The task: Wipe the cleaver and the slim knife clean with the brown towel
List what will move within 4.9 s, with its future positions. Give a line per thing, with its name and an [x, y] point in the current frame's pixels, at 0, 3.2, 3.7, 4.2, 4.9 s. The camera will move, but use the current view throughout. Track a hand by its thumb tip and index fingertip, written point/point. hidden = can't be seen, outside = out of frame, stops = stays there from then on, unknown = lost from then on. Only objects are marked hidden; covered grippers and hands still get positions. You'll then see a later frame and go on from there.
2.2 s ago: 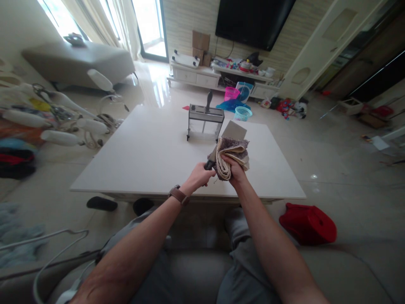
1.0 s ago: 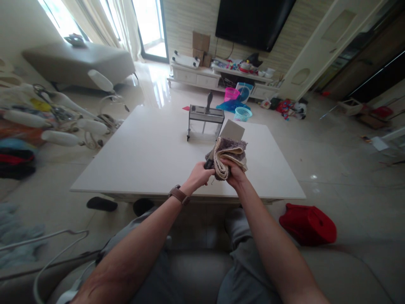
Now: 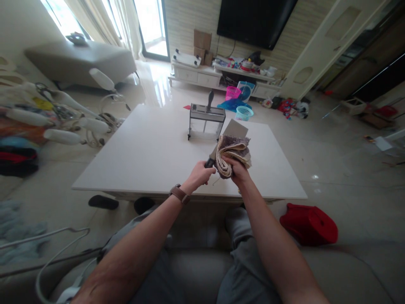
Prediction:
steel cleaver with black handle: [228, 139] [206, 128] [217, 139] [233, 143] [230, 144]
folded brown towel: [233, 155] [248, 149] [238, 152] [238, 154] [234, 155]
left hand: [214, 172]/[212, 172] [209, 167]/[201, 169] [219, 174]/[211, 180] [222, 180]/[220, 179] [223, 181]/[221, 181]
right hand: [221, 156]/[223, 153] [245, 148]/[244, 147] [228, 152]/[228, 153] [227, 153]/[229, 151] [225, 154]/[226, 152]

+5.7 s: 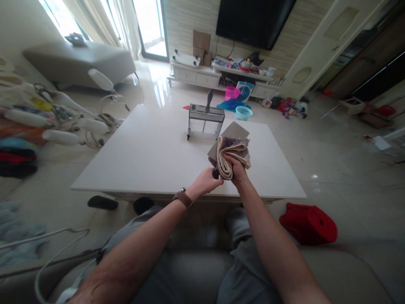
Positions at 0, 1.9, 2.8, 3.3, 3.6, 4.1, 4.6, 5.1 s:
steel cleaver with black handle: [228, 144] [229, 144] [227, 151] [226, 146] [228, 146] [220, 158] stops
folded brown towel: [233, 155] hidden [240, 151] [228, 156] [230, 155] [255, 151] [248, 153] [248, 152]
left hand: [222, 181]/[220, 181] [220, 182]/[217, 181] [218, 181]/[215, 182] [217, 181]/[217, 182] [218, 181]/[215, 181] [201, 178]/[195, 178] [196, 175]/[194, 177] [196, 175]/[195, 178]

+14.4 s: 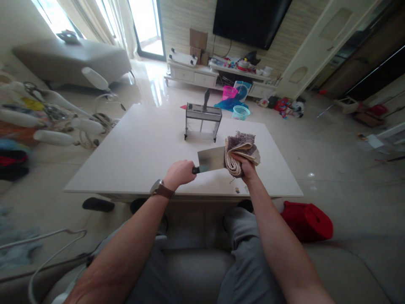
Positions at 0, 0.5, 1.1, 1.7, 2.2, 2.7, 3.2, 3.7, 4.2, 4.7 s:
steel cleaver with black handle: [213, 159] [214, 159] [206, 130] [219, 137] [225, 138] [222, 138] stops
folded brown towel: [241, 152] [241, 152] [252, 148] [240, 152] [231, 154] stops
left hand: [191, 174]/[191, 175] [192, 172]/[192, 174] [198, 161]/[193, 164] [208, 174]/[200, 173] [214, 170]/[208, 173] stops
right hand: [232, 154]/[234, 151] [232, 154]/[235, 151] [249, 146]/[247, 145] unknown

